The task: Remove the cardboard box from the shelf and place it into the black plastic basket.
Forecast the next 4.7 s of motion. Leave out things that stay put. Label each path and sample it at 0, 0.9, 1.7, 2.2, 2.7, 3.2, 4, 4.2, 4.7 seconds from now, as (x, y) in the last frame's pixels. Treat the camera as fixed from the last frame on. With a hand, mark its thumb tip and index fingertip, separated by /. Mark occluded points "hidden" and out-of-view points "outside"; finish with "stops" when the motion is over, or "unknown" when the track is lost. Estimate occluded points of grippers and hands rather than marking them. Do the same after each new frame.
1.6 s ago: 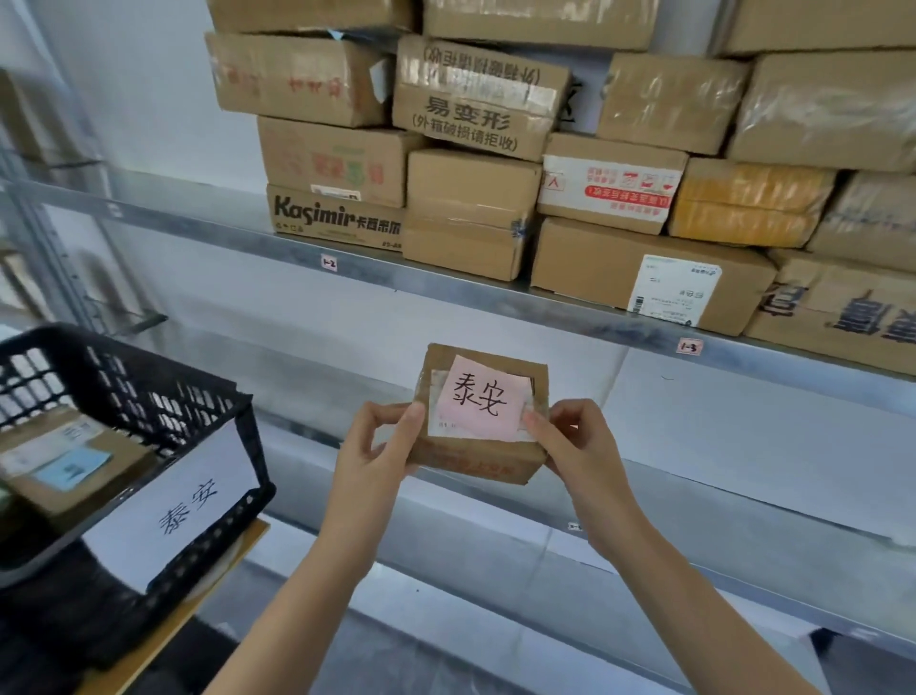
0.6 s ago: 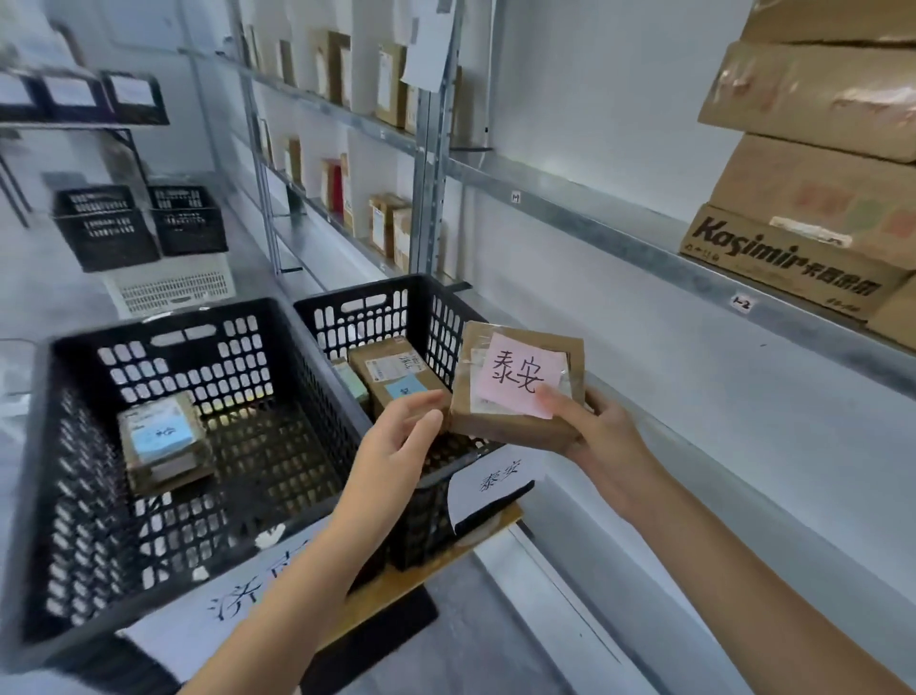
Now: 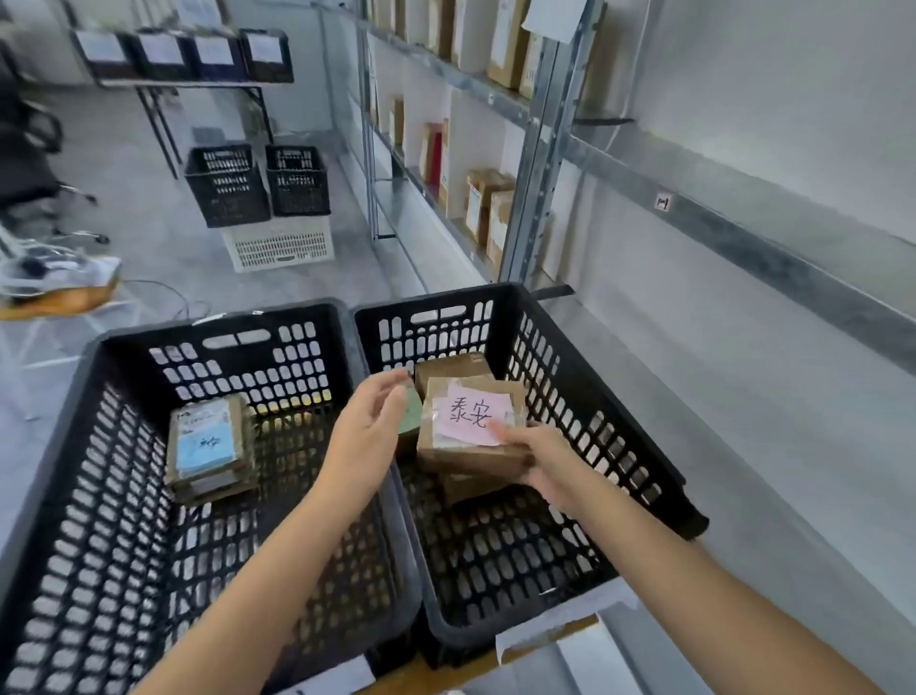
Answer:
small cardboard box with pink note: (472, 426) (438, 427) (426, 453) (429, 458) (442, 461) hidden hidden hidden hidden
left hand: (399, 388)/(409, 369) (415, 328)/(415, 312) (424, 326)/(426, 312) (412, 327)/(415, 316) (445, 369)/(444, 353) (524, 429)/(520, 379) unknown
right hand: (488, 429)/(490, 423) (452, 420)/(437, 429) (463, 451)/(459, 416) (452, 482)/(444, 428) (460, 420)/(462, 414) (565, 411)/(568, 371) unknown

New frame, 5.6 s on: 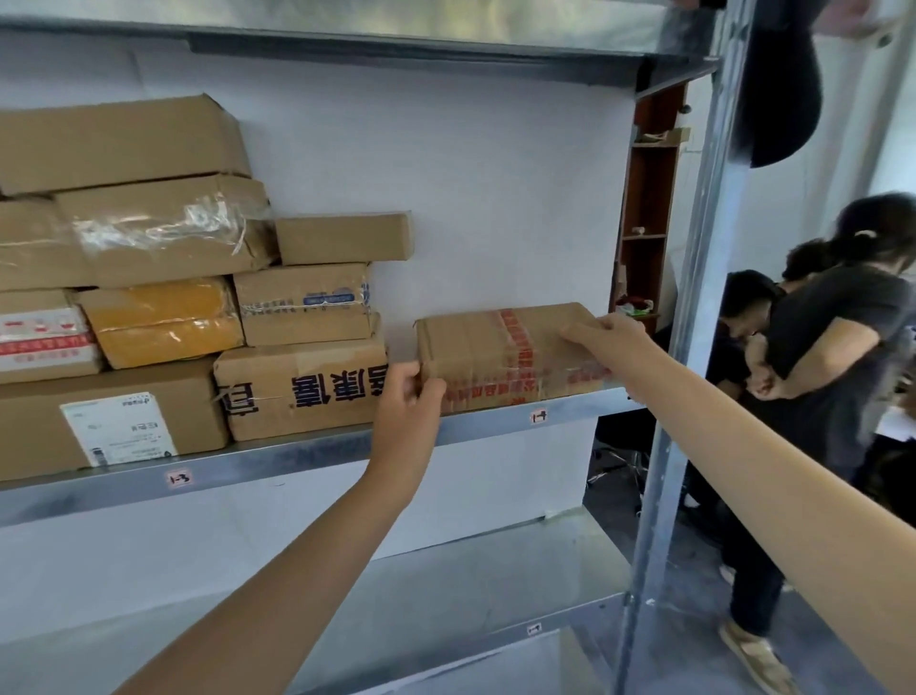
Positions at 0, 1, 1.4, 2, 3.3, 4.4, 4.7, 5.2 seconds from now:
long cardboard box with red-printed tape and yellow note: (515, 355) (341, 609) (236, 677) outside hidden outside outside outside
left hand: (437, 378)/(438, 373) outside/(202, 669) outside outside unknown
right hand: (559, 322)/(584, 327) (446, 573)/(439, 583) (356, 598)/(356, 619) (270, 681)/(282, 639) unknown

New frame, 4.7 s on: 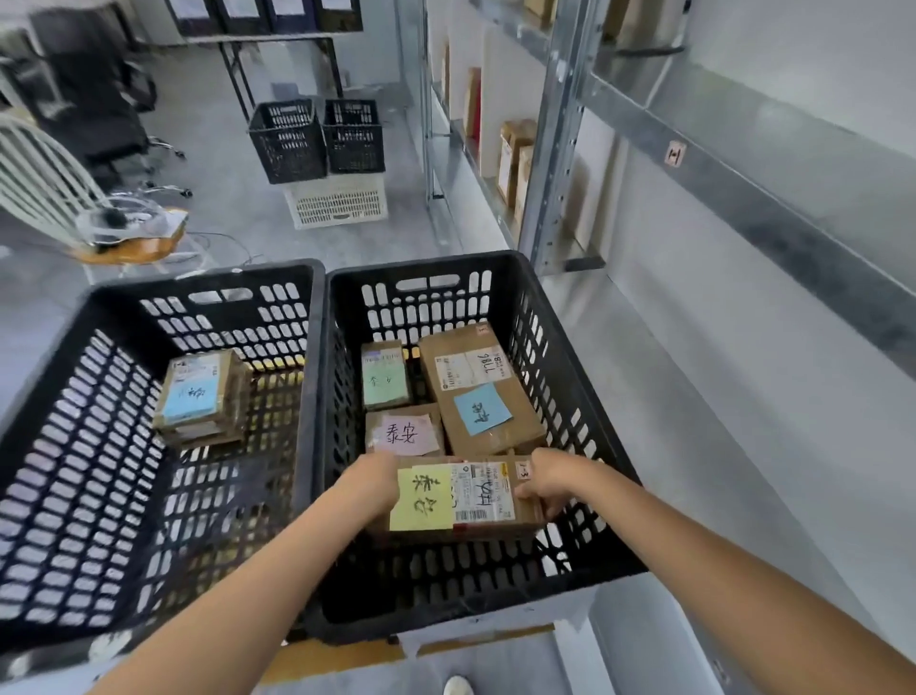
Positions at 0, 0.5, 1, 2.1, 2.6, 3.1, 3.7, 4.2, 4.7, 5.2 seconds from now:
long cardboard box with red-printed tape and yellow note: (458, 497) (455, 499) (440, 510) stops
left hand: (387, 484)/(394, 483) (379, 495)/(384, 493) (412, 398)/(415, 402) outside unknown
right hand: (518, 493)/(526, 489) (513, 469)/(513, 471) (515, 428)/(516, 427) outside unknown

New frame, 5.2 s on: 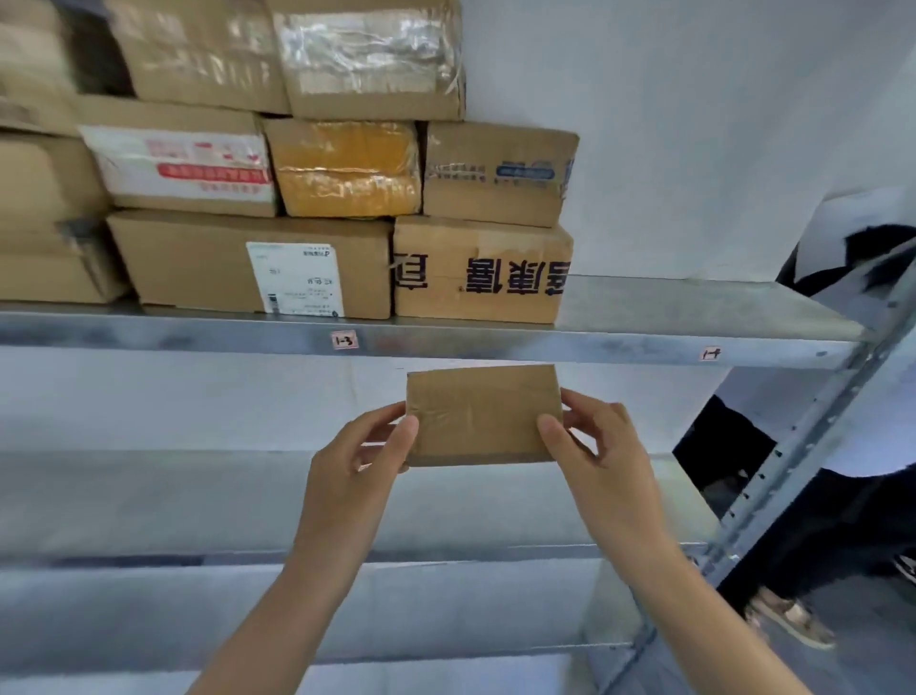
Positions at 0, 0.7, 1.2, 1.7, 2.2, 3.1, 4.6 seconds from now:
small flat cardboard box with green note: (482, 414) (275, 500) (181, 572) outside outside outside hidden
left hand: (407, 415)/(414, 406) (157, 551)/(181, 558) (42, 640)/(70, 662) outside unknown
right hand: (544, 418)/(552, 392) (351, 459)/(376, 496) (253, 535)/(283, 543) outside outside outside outside

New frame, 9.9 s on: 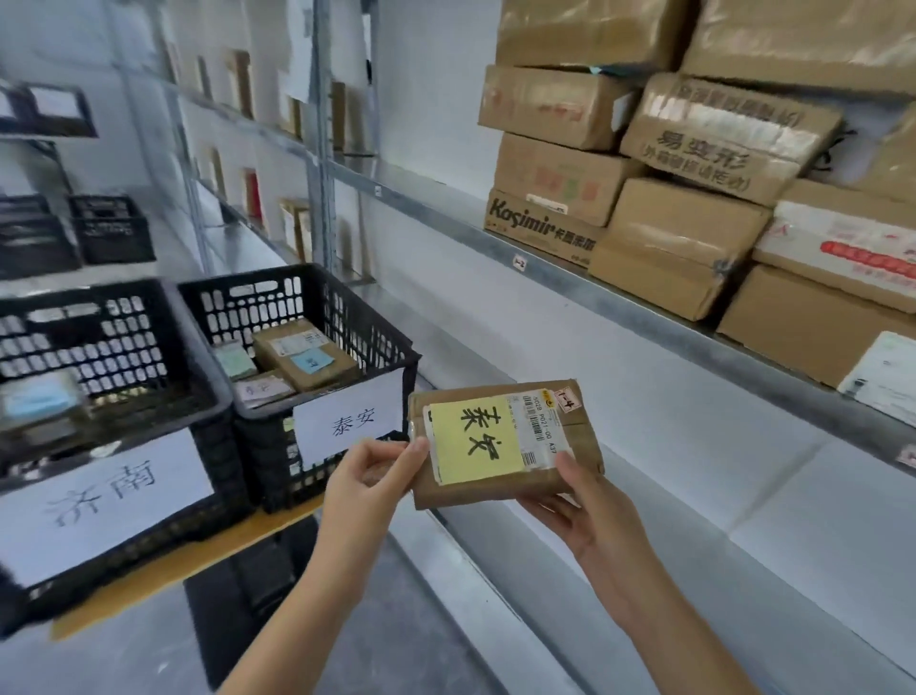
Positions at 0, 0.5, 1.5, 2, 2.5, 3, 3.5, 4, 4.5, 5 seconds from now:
plain cardboard box with yellow note: (504, 441) (365, 322) (268, 298) (232, 332) (221, 338) (221, 338) (221, 338) hidden hidden hidden
left hand: (424, 437)/(417, 456) (194, 364)/(215, 357) (240, 303)/(242, 295) (238, 315)/(235, 303) (239, 307)/(238, 296) (265, 276)/(259, 258) (347, 303)/(352, 278) (524, 312)/(539, 275) outside outside
right hand: (556, 462)/(540, 445) (396, 326)/(401, 323) (286, 288)/(291, 298) (236, 320)/(245, 328) (267, 309)/(258, 308) (291, 270)/(288, 258) (374, 311)/(384, 292) (574, 317)/(604, 291) outside outside

